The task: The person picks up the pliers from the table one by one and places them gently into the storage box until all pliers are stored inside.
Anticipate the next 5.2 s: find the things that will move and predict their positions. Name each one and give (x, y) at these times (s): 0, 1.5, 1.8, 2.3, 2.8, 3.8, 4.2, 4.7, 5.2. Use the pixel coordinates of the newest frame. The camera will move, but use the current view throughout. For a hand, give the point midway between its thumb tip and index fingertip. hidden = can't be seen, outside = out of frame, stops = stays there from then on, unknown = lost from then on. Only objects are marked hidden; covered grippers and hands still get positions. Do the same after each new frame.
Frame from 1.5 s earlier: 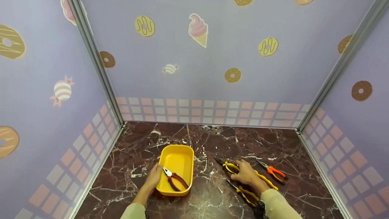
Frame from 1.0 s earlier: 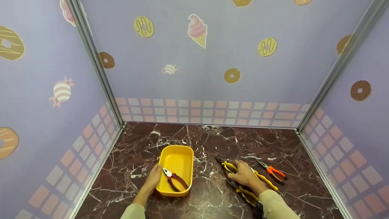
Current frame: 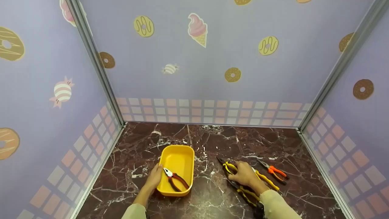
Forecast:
yellow and black needle-nose pliers: (229, 167) (214, 159) (211, 159) (205, 160) (197, 161) (186, 163) (183, 165) (178, 167) (177, 168)
right hand: (230, 170) (214, 161) (211, 161) (205, 162) (198, 164) (186, 165) (183, 165) (180, 169) (178, 169)

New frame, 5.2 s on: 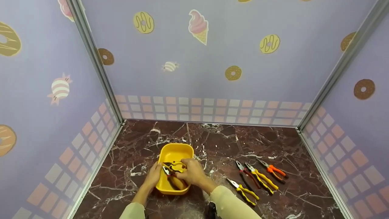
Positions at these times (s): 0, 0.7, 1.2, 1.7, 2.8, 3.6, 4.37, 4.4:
right hand: (177, 168) (178, 170) (178, 174) (175, 177) (175, 174) (175, 173) (180, 168) (180, 168)

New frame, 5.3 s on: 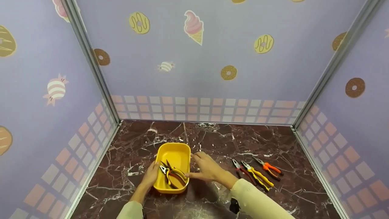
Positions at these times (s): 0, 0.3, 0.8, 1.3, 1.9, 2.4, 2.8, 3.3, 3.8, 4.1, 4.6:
right hand: (186, 162) (191, 160) (198, 158) (207, 156) (216, 151) (224, 149) (229, 149) (238, 148) (248, 148) (253, 149) (258, 150)

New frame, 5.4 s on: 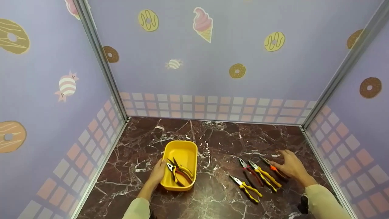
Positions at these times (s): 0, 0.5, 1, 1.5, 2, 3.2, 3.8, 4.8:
orange-handled needle-nose pliers: (275, 168) (275, 168) (275, 168) (276, 168) (276, 167) (272, 163) (261, 158) (244, 157)
right hand: (272, 154) (275, 159) (277, 165) (277, 168) (277, 170) (273, 165) (261, 160) (246, 158)

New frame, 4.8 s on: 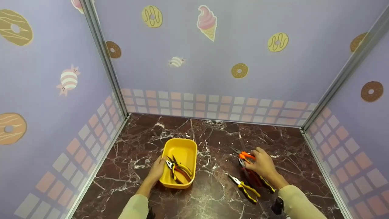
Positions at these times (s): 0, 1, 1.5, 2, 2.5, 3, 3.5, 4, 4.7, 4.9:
orange-handled needle-nose pliers: (245, 156) (237, 153) (232, 152) (230, 152) (227, 151) (224, 151) (218, 152) (213, 153) (204, 153) (202, 154)
right hand: (245, 158) (237, 154) (232, 154) (230, 153) (227, 153) (224, 153) (218, 153) (213, 153) (205, 154) (203, 155)

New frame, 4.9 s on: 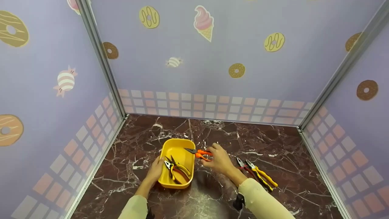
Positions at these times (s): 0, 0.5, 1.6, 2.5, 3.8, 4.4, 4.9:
orange-handled needle-nose pliers: (201, 154) (197, 154) (191, 157) (185, 159) (179, 166) stops
right hand: (202, 154) (199, 155) (193, 157) (186, 159) (180, 166) stops

